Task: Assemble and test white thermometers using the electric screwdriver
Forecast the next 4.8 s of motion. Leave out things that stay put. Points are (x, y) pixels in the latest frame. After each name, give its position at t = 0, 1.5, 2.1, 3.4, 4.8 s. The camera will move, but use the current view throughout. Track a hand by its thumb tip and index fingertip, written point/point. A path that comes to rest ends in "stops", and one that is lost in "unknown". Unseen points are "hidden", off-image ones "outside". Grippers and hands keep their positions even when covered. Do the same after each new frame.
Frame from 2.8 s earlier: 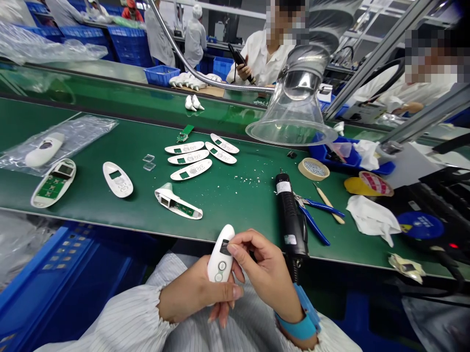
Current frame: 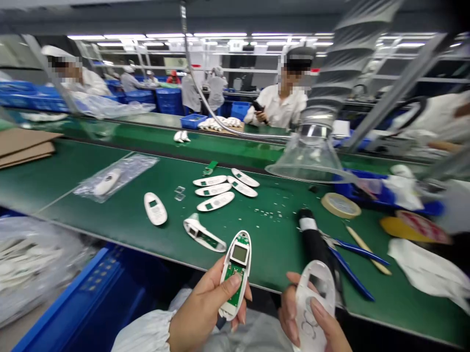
white thermometer front cover: (314, 307) (347, 328) (348, 330) stops
thermometer body with circuit board and display: (236, 275) (279, 278) (282, 280) (281, 283) (280, 283)
left hand: (241, 273)/(245, 281) (277, 275)/(280, 285) (283, 278)/(283, 288) (279, 285)/(283, 286) (274, 293)/(280, 282)
right hand: (318, 299)/(295, 279) (348, 307)/(317, 288) (349, 309)/(317, 290) stops

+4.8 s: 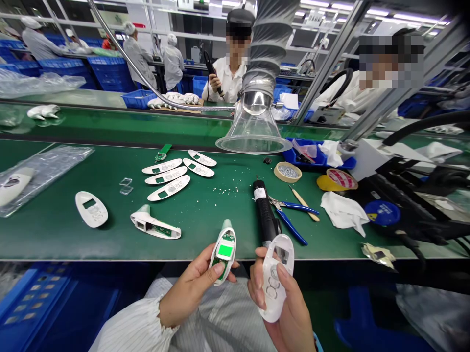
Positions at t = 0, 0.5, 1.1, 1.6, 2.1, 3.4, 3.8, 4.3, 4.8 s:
white thermometer front cover: (276, 278) (276, 277) (276, 277) (276, 278) (276, 277) (275, 278) (293, 287) (421, 330) outside
thermometer body with circuit board and display: (223, 254) (223, 254) (222, 254) (219, 255) (214, 262) (222, 263) (231, 268) (352, 301) outside
left hand: (224, 263)/(232, 251) (224, 263)/(231, 250) (225, 264)/(233, 259) (224, 260)/(231, 258) (224, 260)/(231, 264) (228, 273)/(235, 254) (237, 281)/(244, 257) (391, 339)/(371, 321) outside
right hand: (277, 261)/(257, 251) (277, 260)/(258, 251) (277, 261)/(258, 251) (277, 261)/(258, 251) (276, 260)/(259, 251) (275, 262)/(257, 251) (292, 269)/(271, 256) (439, 313)/(389, 272) outside

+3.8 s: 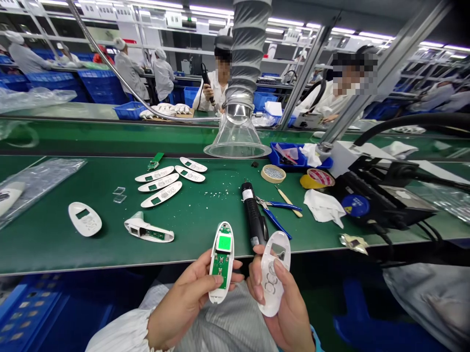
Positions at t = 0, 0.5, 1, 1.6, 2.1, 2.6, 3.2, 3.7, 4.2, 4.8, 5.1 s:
white thermometer front cover: (275, 274) (381, 300) outside outside outside (416, 303) (293, 254) (238, 227) (232, 245) (232, 239) (194, 229)
thermometer body with circuit board and display: (221, 262) (319, 277) outside outside outside outside (259, 235) (227, 225) (227, 237) (231, 234) (195, 229)
left hand: (226, 273)/(233, 252) (346, 302)/(336, 294) outside outside outside outside (267, 250)/(254, 229) (226, 251)/(222, 225) (232, 258)/(232, 228) (234, 257)/(233, 236) (208, 226)/(207, 221)
right hand: (274, 258)/(256, 248) (392, 283)/(357, 255) outside outside outside unknown

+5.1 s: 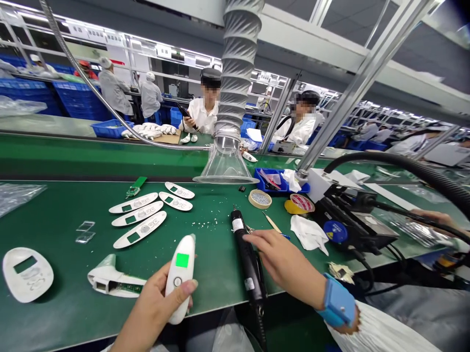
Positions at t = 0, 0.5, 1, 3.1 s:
white thermometer front cover: (180, 278) (147, 274) hidden hidden
thermometer body with circuit board and display: (181, 278) (157, 269) (177, 268) (186, 264)
black electric screwdriver: (247, 259) (333, 256) (261, 202) hidden
left hand: (198, 274)/(195, 263) (173, 265)/(173, 256) (197, 255)/(194, 254) (203, 252)/(197, 255)
right hand: (260, 250)/(243, 239) (307, 258)/(318, 233) (249, 193)/(258, 189) unknown

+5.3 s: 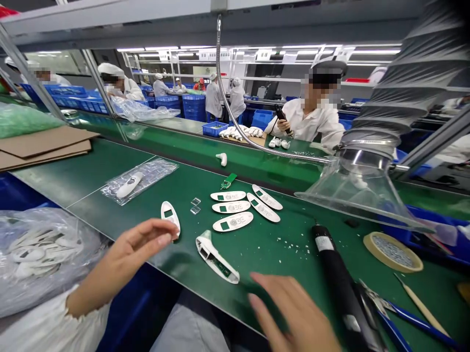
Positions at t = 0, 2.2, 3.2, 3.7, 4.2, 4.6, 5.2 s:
white thermometer front cover: (170, 218) (170, 218) (170, 218) (170, 218) (170, 219) (169, 247) (163, 249)
small clear display lens: hidden hidden hidden hidden hidden (142, 224) (159, 273)
left hand: (172, 236)/(178, 227) (144, 177)/(140, 170) (153, 159)/(153, 161) (157, 159)/(154, 161) (126, 142)/(135, 141) (139, 224)/(146, 216) (153, 268)/(169, 257)

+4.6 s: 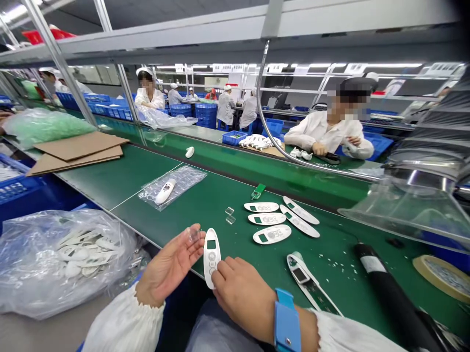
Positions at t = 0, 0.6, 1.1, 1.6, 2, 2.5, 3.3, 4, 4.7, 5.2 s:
white thermometer front cover: (212, 258) (220, 261) (220, 261) (222, 257) (219, 264) (218, 265) (217, 264) (239, 269) (266, 292) (272, 294)
small clear display lens: (193, 234) (226, 287) (225, 262) (223, 251) (218, 245) (225, 251) (236, 257) (245, 262) (275, 289) (277, 291)
left hand: (190, 233)/(196, 226) (220, 281)/(230, 270) (224, 266)/(224, 254) (234, 253)/(227, 241) (226, 250)/(223, 237) (220, 253)/(232, 249) (219, 254)/(237, 249) (243, 276)/(242, 259) (278, 300)/(274, 283) (272, 293)/(268, 302)
right hand: (216, 287)/(217, 284) (236, 287)/(234, 284) (262, 287)/(263, 298) (276, 309)/(277, 321) (277, 308)/(278, 321) (277, 306)/(277, 318) (277, 304)/(277, 317) (288, 297)/(281, 294) (285, 289)/(280, 298) (286, 292)/(288, 307)

